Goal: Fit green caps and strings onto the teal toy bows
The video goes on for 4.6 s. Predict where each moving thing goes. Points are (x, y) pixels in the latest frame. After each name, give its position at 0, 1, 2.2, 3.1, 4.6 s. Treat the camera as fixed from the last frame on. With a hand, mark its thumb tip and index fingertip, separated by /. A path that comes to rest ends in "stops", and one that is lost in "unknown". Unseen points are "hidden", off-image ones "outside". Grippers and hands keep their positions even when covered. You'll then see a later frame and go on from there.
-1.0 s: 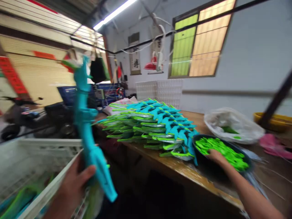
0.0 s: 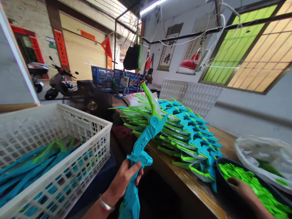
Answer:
teal toy bow with green tips: (138, 159) (133, 165) (135, 168) (146, 169) (146, 180)
green oval cap: hidden hidden hidden (154, 173) (151, 181)
left hand: (142, 160)/(141, 167) (137, 168)/(136, 176) (139, 171)/(138, 180) (150, 173)/(148, 176) (154, 183)/(151, 192)
right hand: (227, 177)/(227, 180) (232, 180)/(231, 183) (235, 172)/(235, 177) (161, 176)/(156, 172) (160, 197)/(152, 185)

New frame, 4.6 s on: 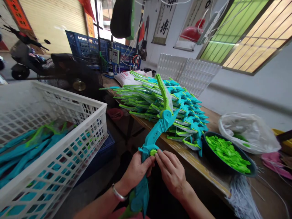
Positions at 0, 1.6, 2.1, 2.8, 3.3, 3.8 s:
teal toy bow with green tips: (148, 152) hidden (138, 137) (139, 158) (121, 183) (120, 195)
small green plastic clip: hidden hidden hidden (178, 144) (135, 177) (135, 185)
right hand: (161, 164)/(154, 155) (204, 137)/(204, 139) (208, 142)/(211, 142) (182, 144)/(179, 143) (139, 181)/(137, 180) (142, 197)/(135, 195)

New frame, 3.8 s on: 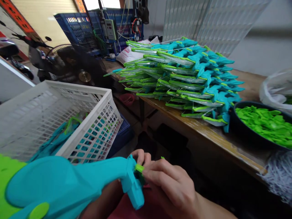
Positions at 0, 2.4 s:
teal toy bow with green tips: (130, 173) (148, 142)
small green plastic clip: (140, 168) (144, 161)
left hand: (138, 159)/(137, 166) (151, 147)/(148, 138)
right hand: (148, 180)/(140, 178) (168, 157)/(174, 149)

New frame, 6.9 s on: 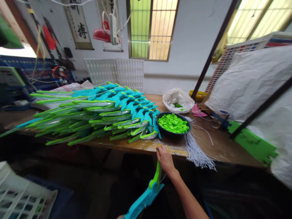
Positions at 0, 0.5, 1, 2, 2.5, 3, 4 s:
teal toy bow with green tips: (131, 214) outside (142, 214) outside outside outside outside
white string: (162, 178) (153, 174) (142, 169) outside outside outside (133, 207)

